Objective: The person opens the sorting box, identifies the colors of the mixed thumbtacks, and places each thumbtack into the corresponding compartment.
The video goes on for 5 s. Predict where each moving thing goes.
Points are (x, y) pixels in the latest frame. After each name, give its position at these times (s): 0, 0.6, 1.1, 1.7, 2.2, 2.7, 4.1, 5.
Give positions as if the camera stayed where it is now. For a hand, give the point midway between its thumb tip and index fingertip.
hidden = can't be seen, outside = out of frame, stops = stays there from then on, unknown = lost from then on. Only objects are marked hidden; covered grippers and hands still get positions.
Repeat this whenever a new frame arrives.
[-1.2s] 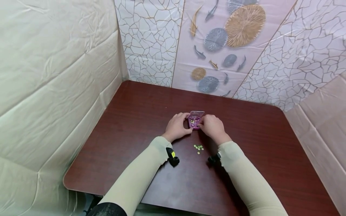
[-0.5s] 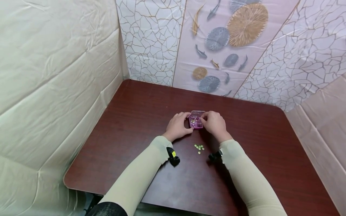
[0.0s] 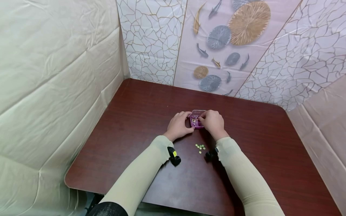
right hand: (203, 118) (203, 118) (202, 128) (195, 139) (193, 141) (193, 141) (203, 125) (203, 125)

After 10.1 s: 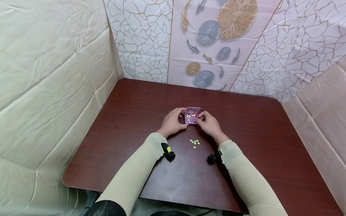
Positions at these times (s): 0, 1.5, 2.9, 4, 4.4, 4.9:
green thumbtack: (198, 143) (198, 143) (198, 143) (198, 143) (198, 142) (199, 133)
right hand: (201, 119) (202, 120) (198, 120) (199, 119) (201, 138) (202, 133)

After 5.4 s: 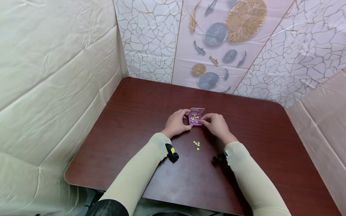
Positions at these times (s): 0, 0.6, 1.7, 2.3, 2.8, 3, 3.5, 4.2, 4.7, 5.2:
green thumbtack: (198, 143) (198, 143) (199, 142) (202, 120) hidden hidden hidden hidden hidden hidden
green thumbtack: (198, 145) (198, 145) (198, 145) (198, 145) (198, 145) (198, 145) (198, 145) (198, 137) (198, 121) hidden
right hand: (204, 121) (202, 121) (202, 142) (204, 122) (203, 120) (204, 121) (204, 141) (202, 135) (201, 121) (202, 121)

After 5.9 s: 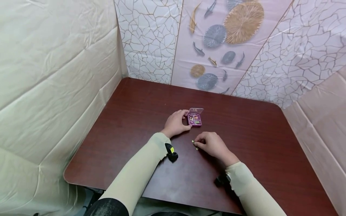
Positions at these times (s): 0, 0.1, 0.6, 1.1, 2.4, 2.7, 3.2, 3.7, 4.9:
green thumbtack: (195, 143) (194, 143) (200, 123) hidden hidden hidden hidden hidden hidden
green thumbtack: (193, 142) (193, 142) (193, 142) (193, 142) (195, 136) (200, 122) hidden hidden hidden
green thumbtack: (197, 149) (197, 149) (197, 149) (197, 149) (197, 149) (197, 149) (197, 149) (197, 148) (197, 121)
right hand: (197, 142) (197, 142) (202, 124) (201, 122) (198, 135) (202, 123) (203, 123) (200, 147) (200, 123)

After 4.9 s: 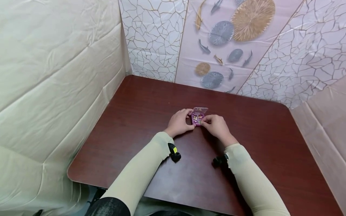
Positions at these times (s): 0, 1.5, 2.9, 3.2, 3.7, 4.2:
right hand: (205, 123) (214, 128) (210, 109) (210, 114) (210, 119) (209, 122)

